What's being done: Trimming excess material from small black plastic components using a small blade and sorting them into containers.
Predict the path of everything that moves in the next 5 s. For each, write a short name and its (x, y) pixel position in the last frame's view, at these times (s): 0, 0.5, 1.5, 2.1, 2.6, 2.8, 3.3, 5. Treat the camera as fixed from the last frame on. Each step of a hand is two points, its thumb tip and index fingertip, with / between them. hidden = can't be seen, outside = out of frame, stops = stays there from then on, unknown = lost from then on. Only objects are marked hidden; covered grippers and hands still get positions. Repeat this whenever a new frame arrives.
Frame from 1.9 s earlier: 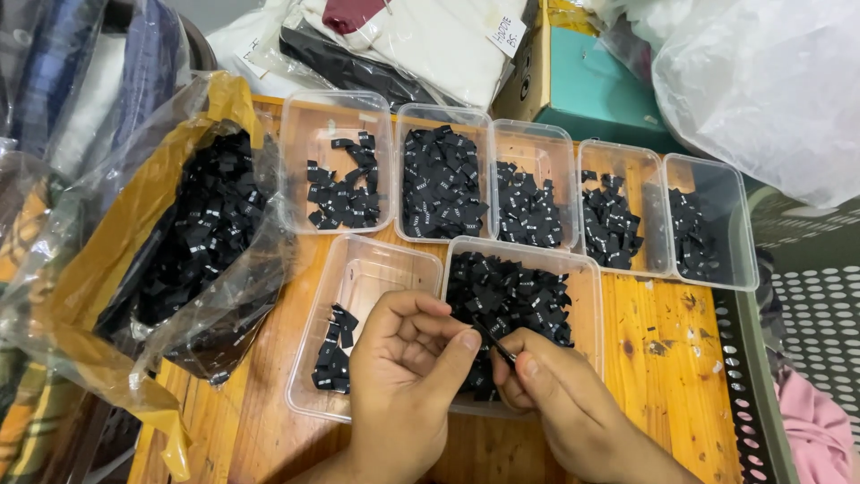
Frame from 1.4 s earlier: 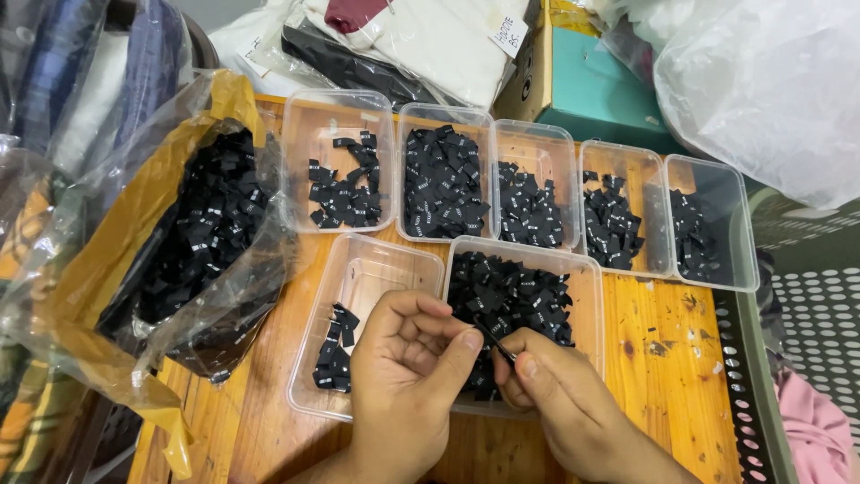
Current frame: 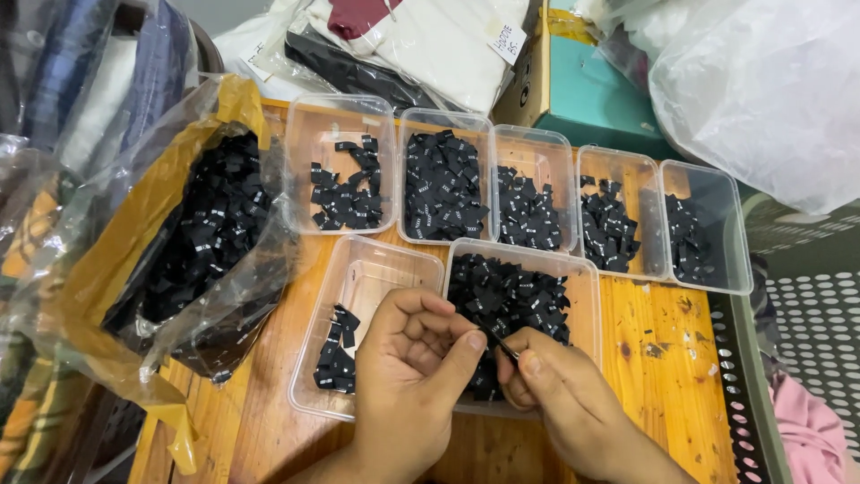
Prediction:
small black thread snips: (505, 347) (505, 346) (559, 336) (552, 332) (543, 243) (519, 201) hidden (555, 316)
small black size label: (482, 331) (484, 330) (509, 344) (511, 350) (514, 255) (494, 217) hidden hidden
left hand: (478, 335)/(452, 315) (480, 335)/(454, 315) (502, 350)/(466, 325) (511, 362)/(484, 335) (384, 344)/(375, 293) (388, 348)/(372, 296) (402, 335)/(411, 322) (509, 442)/(538, 435)
right hand: (525, 354)/(502, 386) (522, 355)/(503, 387) (531, 350)/(522, 341) (524, 348)/(522, 353) (517, 249)/(527, 276) (504, 213)/(509, 226) (639, 219)/(625, 258) (508, 324)/(511, 323)

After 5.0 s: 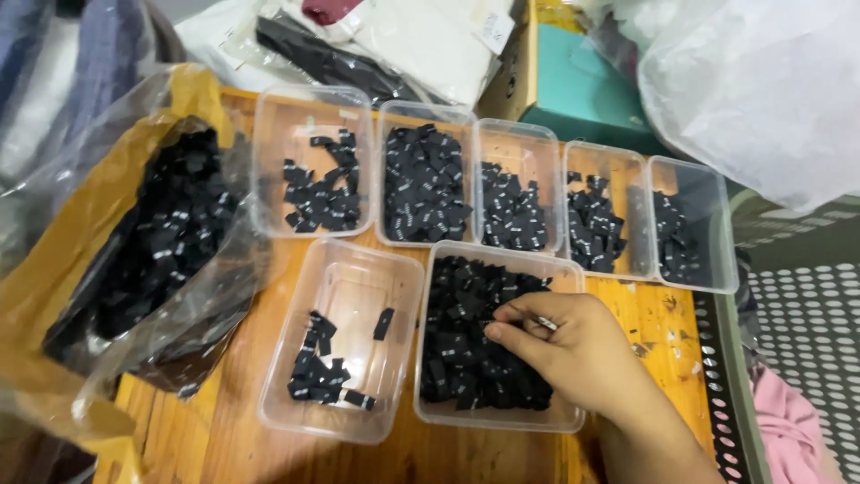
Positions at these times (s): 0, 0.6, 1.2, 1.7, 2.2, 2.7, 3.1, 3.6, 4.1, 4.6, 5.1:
small black thread snips: (540, 321) (553, 369) (585, 357) (573, 350) (581, 343) (572, 350) (533, 338) (515, 338) (547, 348) (552, 338) (554, 335)
small black size label: (488, 323) (502, 346) (508, 349) (516, 370) (508, 357) (502, 357) (487, 343) (481, 343) (499, 373) (493, 368) (491, 363)
left hand: (484, 479)/(516, 464) (505, 361)/(505, 335) (497, 359)/(504, 343) (516, 383)/(509, 312) (530, 386)/(521, 331) (500, 365)/(502, 352) (480, 349)/(481, 341) (475, 350)/(478, 348) (492, 370)/(489, 385) (475, 366)/(495, 361) (468, 358)/(490, 360)
right hand: (492, 330)/(495, 328) (507, 356)/(509, 355) (521, 355)/(516, 346) (523, 367)/(514, 368) (522, 358)/(520, 362) (518, 359)/(505, 350) (547, 344)/(496, 354) (527, 346)/(488, 353) (507, 371)/(501, 369) (511, 369)/(513, 377) (512, 364)/(516, 380)

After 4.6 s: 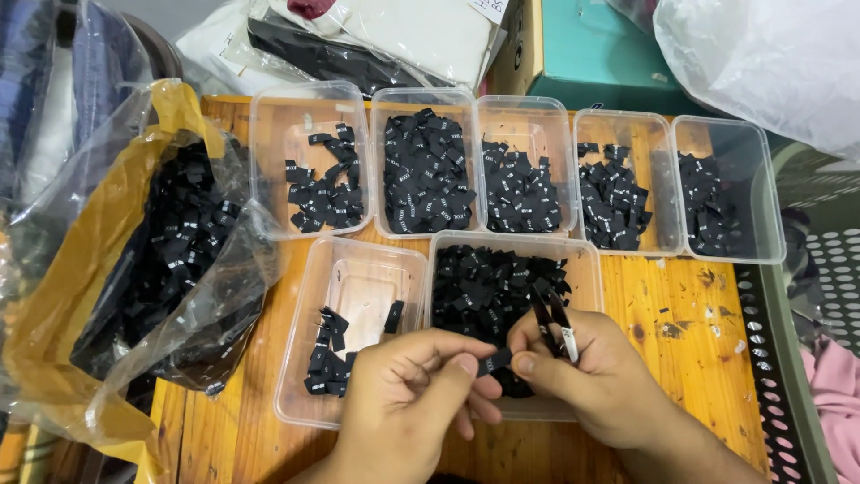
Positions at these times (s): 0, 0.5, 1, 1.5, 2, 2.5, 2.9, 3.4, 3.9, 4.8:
small black thread snips: (556, 325) (559, 322) (558, 328) (558, 328) (559, 325) (556, 336) (546, 338) (545, 338) (544, 339) (537, 326)
small black size label: (494, 360) (491, 355) (505, 358) (496, 355) (471, 362) (491, 365) (490, 368) (490, 361) (497, 360) (481, 356)
left hand: (473, 359)/(495, 354) (464, 352)/(490, 353) (496, 363)/(501, 347) (496, 364)/(499, 340) (480, 367)/(468, 325) (483, 376)/(473, 321) (493, 378)/(483, 328) (494, 371)/(473, 318) (492, 367)/(469, 314) (479, 364)/(459, 319)
right hand: (514, 360)/(518, 368) (515, 355)/(521, 370) (518, 356)/(509, 347) (511, 350)/(510, 357) (517, 352)/(513, 334) (509, 363)/(506, 356) (503, 363)/(507, 363) (506, 361)/(509, 367) (511, 365)/(510, 370) (539, 344)/(511, 361)

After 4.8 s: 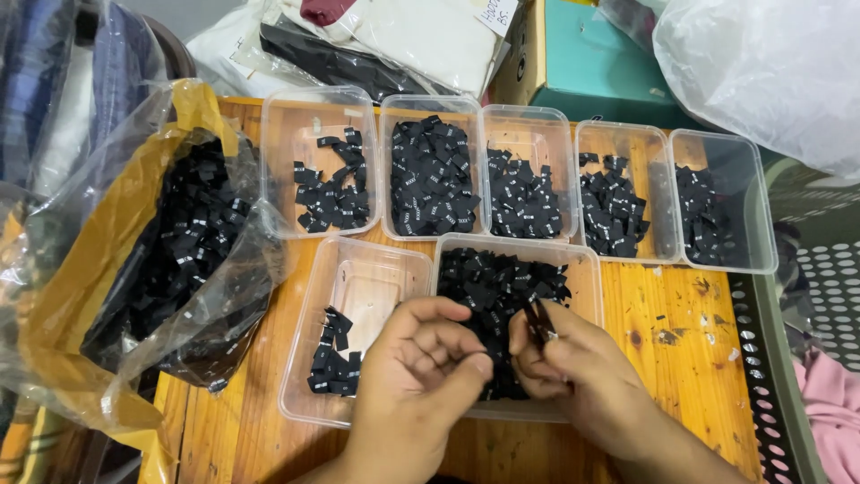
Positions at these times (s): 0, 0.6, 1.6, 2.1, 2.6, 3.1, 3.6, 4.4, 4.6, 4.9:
small black thread snips: (542, 325) (496, 363) (481, 358) stops
small black size label: (488, 354) (459, 346) stops
left hand: (486, 361)/(466, 317) (453, 348)/(433, 317) (459, 352)/(437, 320) stops
right hand: (544, 342)/(516, 359) (513, 370)/(474, 393) (499, 385)/(482, 394) (497, 383)/(478, 393) (496, 383)/(476, 381) (495, 387)/(474, 374) (497, 386)/(476, 374) stops

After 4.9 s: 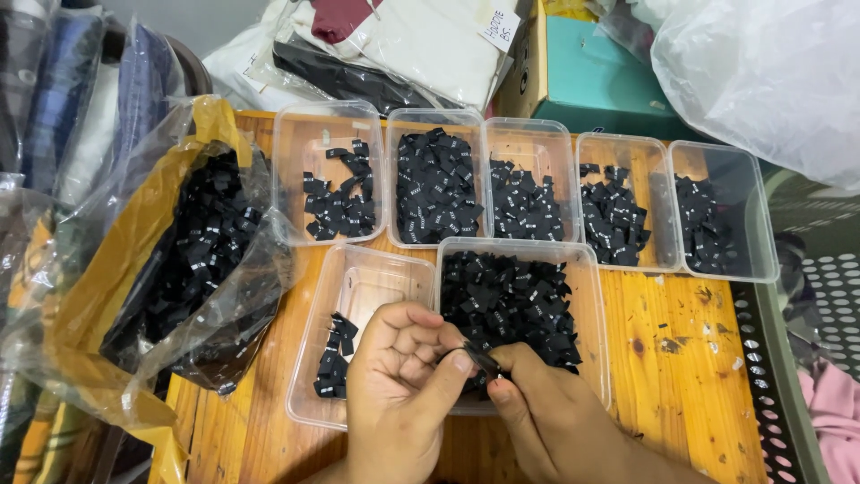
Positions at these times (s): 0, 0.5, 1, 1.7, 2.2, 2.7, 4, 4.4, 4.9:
small black thread snips: (484, 360) (484, 360) (486, 362) (485, 364) (487, 363) (487, 362) (493, 365) (493, 363) (529, 347)
small black size label: (458, 350) (459, 349) (459, 351) (466, 351) (467, 352) (468, 351) (481, 362) (482, 360) (483, 349)
left hand: (462, 354)/(438, 327) (464, 354)/(439, 328) (464, 357)/(441, 329) (468, 358)/(440, 329) (467, 357)/(439, 330) (467, 357)/(439, 331) (481, 366)/(453, 331) (483, 365)/(455, 331) (477, 355)/(444, 330)
right hand: (501, 387)/(480, 371) (502, 389)/(480, 372) (501, 388)/(484, 376) (503, 386)/(482, 385) (505, 387)/(481, 383) (505, 387)/(484, 383) (510, 388)/(487, 381) (509, 387)/(486, 378) (542, 360)/(508, 366)

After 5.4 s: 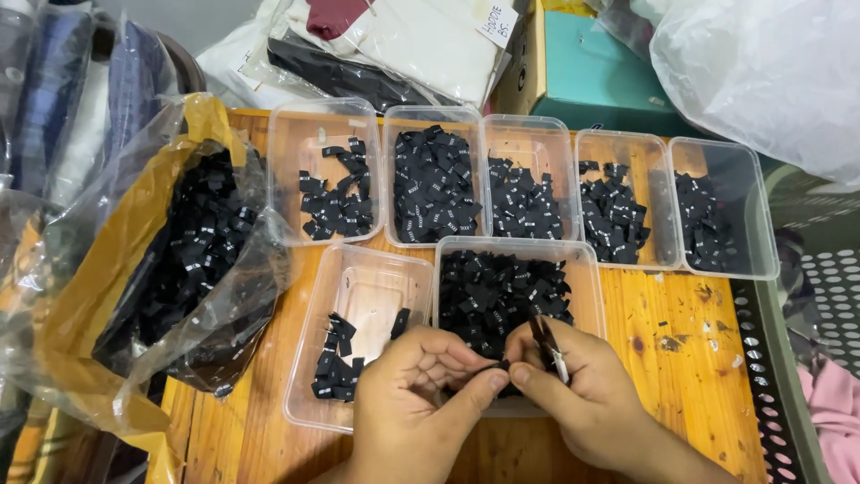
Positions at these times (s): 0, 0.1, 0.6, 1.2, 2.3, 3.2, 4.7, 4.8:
small black thread snips: (548, 346) (550, 349) (557, 334) (548, 334) (568, 351) (553, 357) (566, 355) (564, 355)
left hand: (502, 374)/(480, 361) (502, 377)/(480, 363) (475, 384)/(487, 349) (499, 374)/(484, 347) (494, 379)/(462, 338) (487, 383)/(462, 335) (497, 384)/(493, 379) (498, 387)/(494, 382)

